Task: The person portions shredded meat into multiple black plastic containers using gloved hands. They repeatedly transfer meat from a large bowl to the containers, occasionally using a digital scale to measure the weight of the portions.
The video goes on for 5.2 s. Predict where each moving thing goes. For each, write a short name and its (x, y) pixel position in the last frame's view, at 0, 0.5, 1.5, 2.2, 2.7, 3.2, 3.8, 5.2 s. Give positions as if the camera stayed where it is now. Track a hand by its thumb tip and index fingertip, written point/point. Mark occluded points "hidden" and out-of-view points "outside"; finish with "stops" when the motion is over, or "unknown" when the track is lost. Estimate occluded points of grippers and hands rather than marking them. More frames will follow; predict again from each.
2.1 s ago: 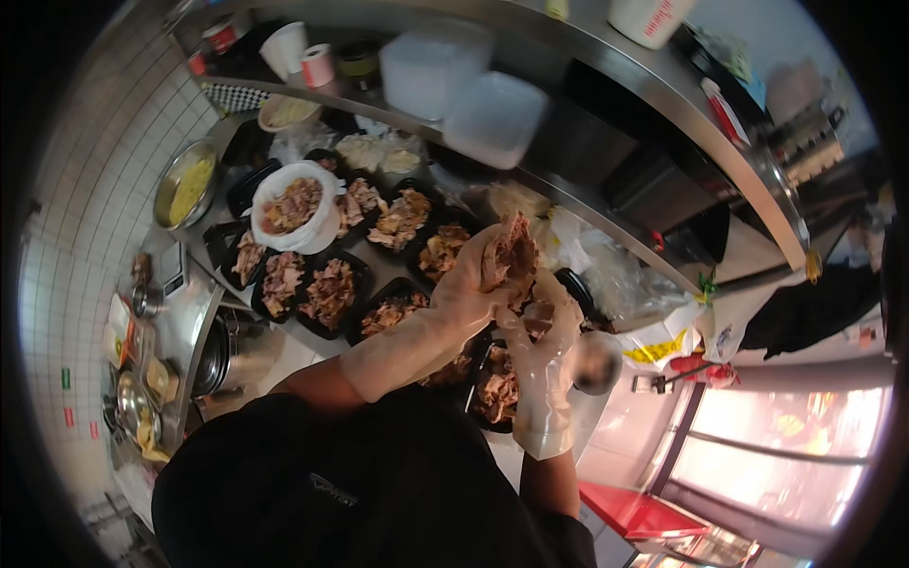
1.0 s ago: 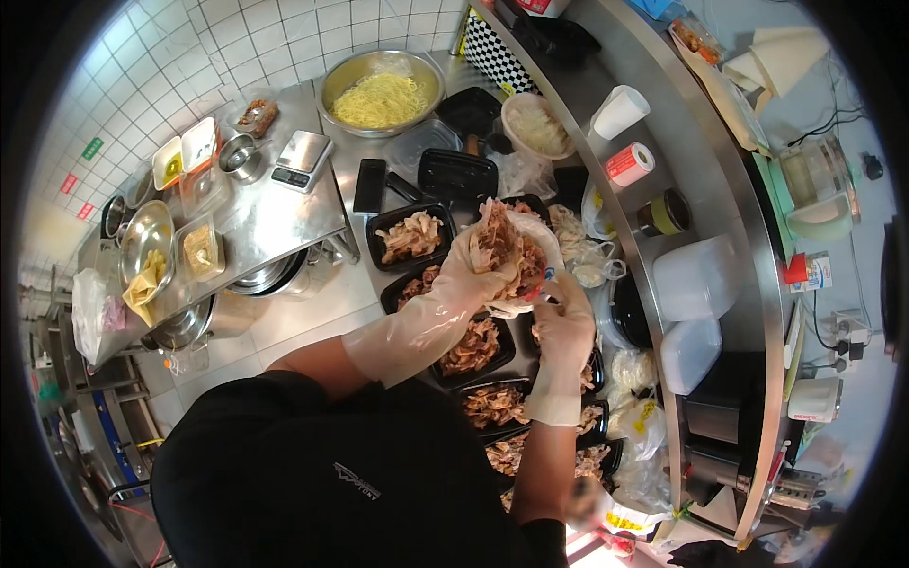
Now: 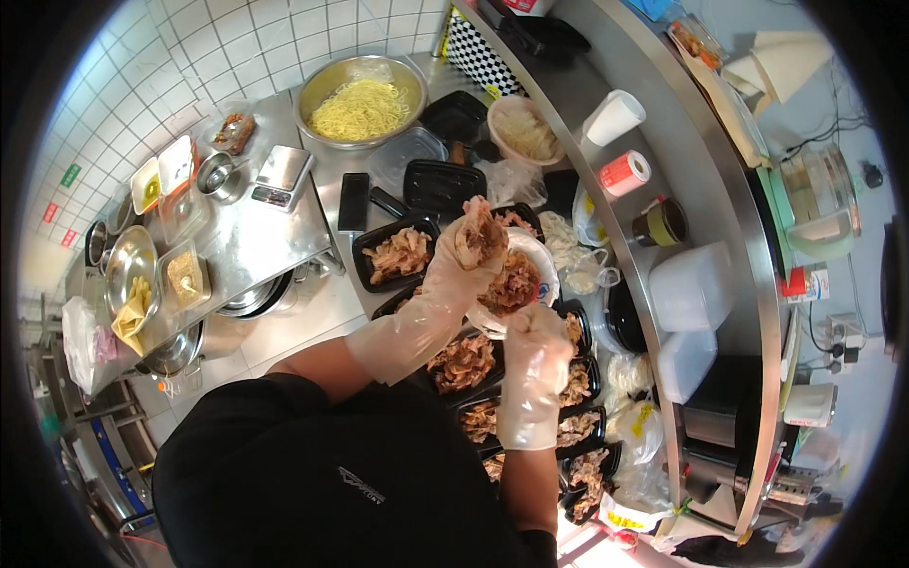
chunk of cooked meat: (480, 234) (551, 303) (596, 498) (600, 478) (596, 481) (605, 457) (501, 308) (594, 463)
left hand: (506, 257)/(490, 215) (551, 326)/(551, 279) (592, 484)/(592, 480) (567, 442)/(582, 439) (598, 466)/(598, 465) (607, 461)/(611, 453) (511, 317)/(511, 303) (599, 469)/(598, 465)
right hand: (526, 316)/(523, 323) (545, 329)/(574, 305) (612, 507)/(620, 498) (634, 509)/(637, 485) (601, 489)/(616, 478) (613, 476)/(620, 465) (580, 334)/(581, 318) (595, 476)/(607, 465)

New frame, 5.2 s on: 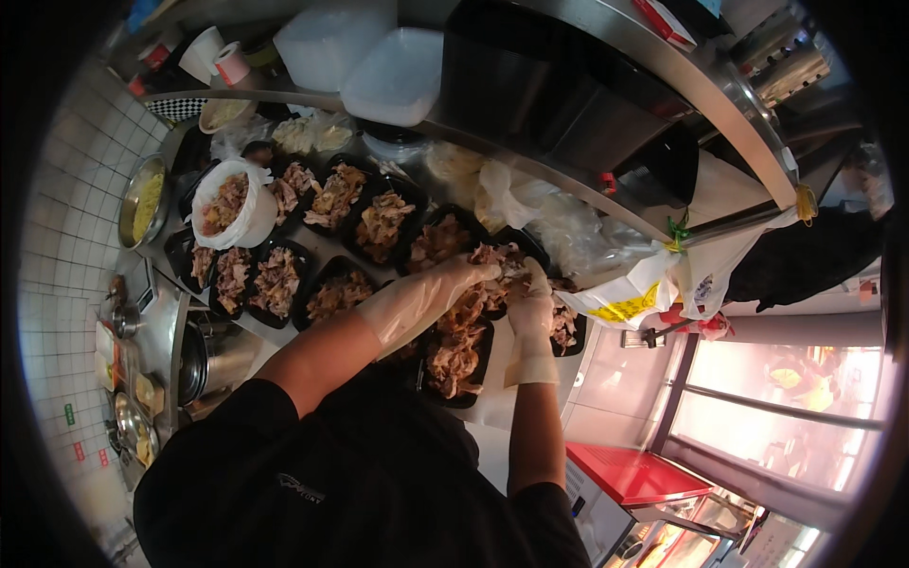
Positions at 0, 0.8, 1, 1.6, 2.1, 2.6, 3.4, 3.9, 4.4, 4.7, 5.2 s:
chunk of cooked meat: (500, 270) (499, 286) (503, 283) (505, 285) (499, 288) (498, 290) (476, 287) (496, 299) (500, 304) (501, 310) (487, 295)
left hand: (500, 271)/(505, 268) (494, 308)/(506, 281) (484, 308)/(499, 279) (497, 305)/(506, 278) (497, 290)/(505, 271) (503, 270)/(505, 272) (493, 235)/(495, 239) (515, 260)/(527, 245) (532, 263)/(546, 247) (534, 271)/(551, 256) (504, 241)/(519, 227)
right hand: (522, 283)/(529, 260) (523, 282)/(517, 268) (542, 275)/(536, 267) (532, 277)/(527, 269) (505, 285)/(523, 267) (506, 291)/(518, 276) (497, 292)/(486, 291) (498, 298)/(489, 294) (510, 303)/(503, 289) (512, 303)/(491, 297) (509, 300)/(495, 289)

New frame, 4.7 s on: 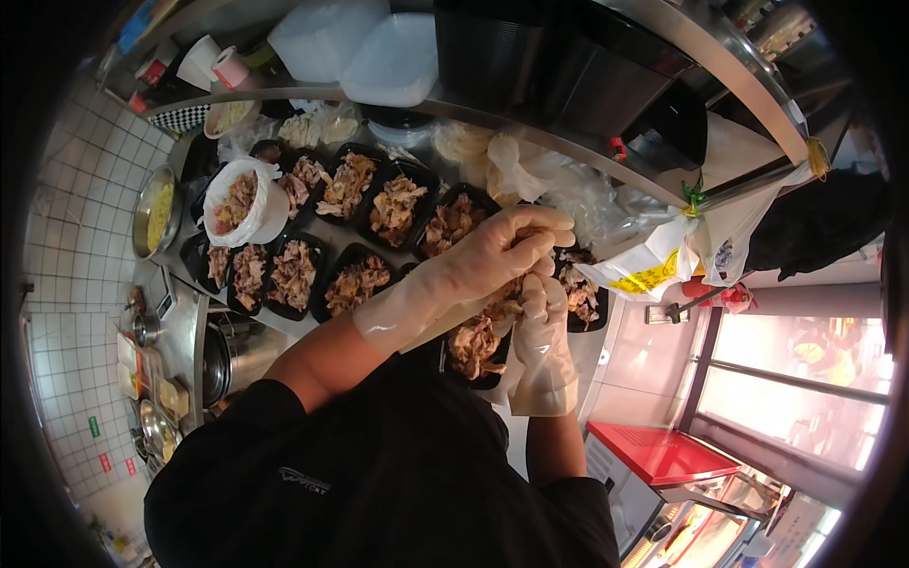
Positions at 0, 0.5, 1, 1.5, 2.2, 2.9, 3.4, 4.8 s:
chunk of cooked meat: (518, 284) (503, 270) (505, 252) (510, 257) (262, 196) (200, 209) (229, 197) (506, 264)
left hand: (549, 241)/(566, 225) (516, 213)/(531, 199) (489, 202)/(501, 188) (529, 242)/(536, 233) (252, 196)/(255, 171) (195, 201)/(191, 192) (221, 198)/(221, 183) (505, 226)/(515, 223)
right hand: (529, 276)/(508, 272) (526, 273)/(510, 262) (538, 252)/(528, 240) (519, 248)/(512, 245) (292, 211)/(298, 193) (233, 182)/(231, 179) (232, 210)/(245, 177) (525, 280)/(517, 272)

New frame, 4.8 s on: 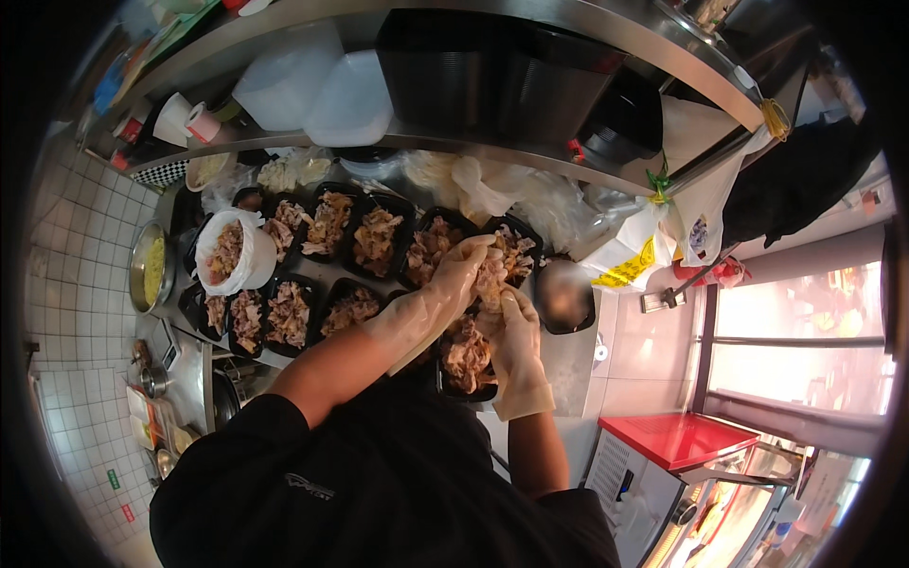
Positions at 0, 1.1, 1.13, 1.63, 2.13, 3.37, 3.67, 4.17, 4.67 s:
chunk of cooked meat: (490, 278) (432, 283) (433, 284) (422, 255) (433, 276) (223, 252) (213, 257) (204, 257) (201, 260)
left hand: (484, 243)/(494, 238) (409, 305)/(419, 250) (413, 310)/(425, 255) (420, 283)/(414, 234) (426, 308)/(436, 251) (207, 267)/(222, 244) (196, 274)/(217, 252) (194, 266)/(206, 245) (178, 276)/(193, 248)
right hand: (509, 291)/(501, 285) (442, 295)/(448, 276) (439, 295)/(447, 276) (478, 290)/(476, 284) (477, 282)/(482, 252) (227, 251)/(219, 220) (217, 249)/(206, 224) (242, 215)/(243, 205) (211, 265)/(207, 234)

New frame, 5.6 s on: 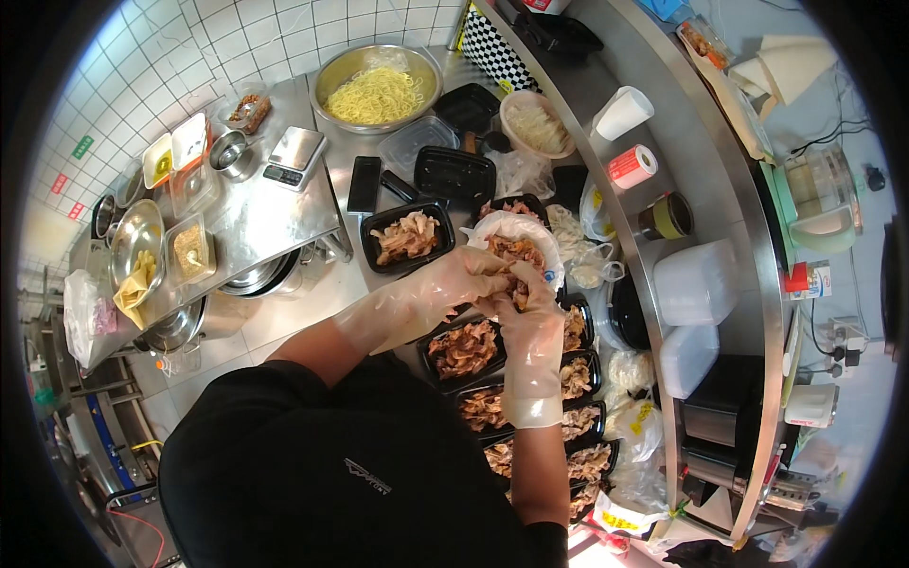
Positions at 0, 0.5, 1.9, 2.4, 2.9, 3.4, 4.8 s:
chunk of cooked meat: (514, 287) (508, 294) (570, 447) (569, 482) (604, 481) (594, 455) hidden
left hand: (510, 279)/(520, 286) (504, 285)/(506, 289) (569, 431)/(578, 421) (578, 473)/(585, 471) (611, 472)/(611, 476) (565, 456)/(580, 442) (592, 497)/(590, 491)
right hand: (499, 294)/(512, 270) (499, 299)/(506, 277) (573, 445)/(576, 451) (573, 489)/(580, 480) (618, 488)/(614, 483) (603, 461)/(608, 458) (600, 495)/(604, 483)

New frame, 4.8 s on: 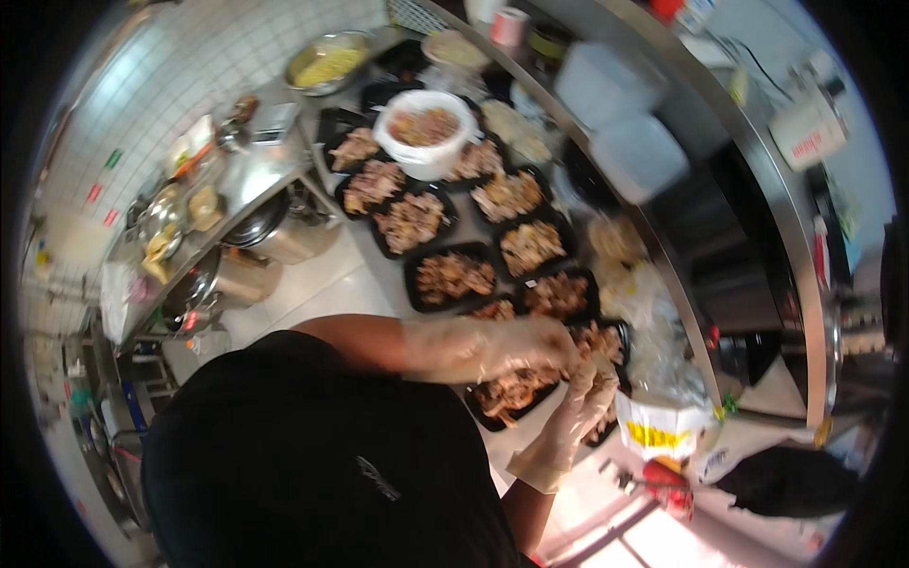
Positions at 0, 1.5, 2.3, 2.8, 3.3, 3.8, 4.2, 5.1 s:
white plastic tub lined with a bag: (425, 132) (420, 112) (241, 176) (239, 171) (213, 139) stops
left hand: (571, 360)/(574, 360) (396, 130)/(403, 132) (230, 200)/(239, 197) (231, 193)/(235, 197) (243, 147)/(246, 141) (302, 104)/(294, 97) (284, 102)/(289, 104) (251, 94)/(273, 85)
right hand: (591, 369)/(599, 358) (453, 244)/(461, 244) (403, 199)/(411, 198) (355, 182)/(364, 179) (345, 169)/(354, 165) (379, 185)/(389, 181) (322, 120)/(330, 112) (278, 84)/(282, 94)

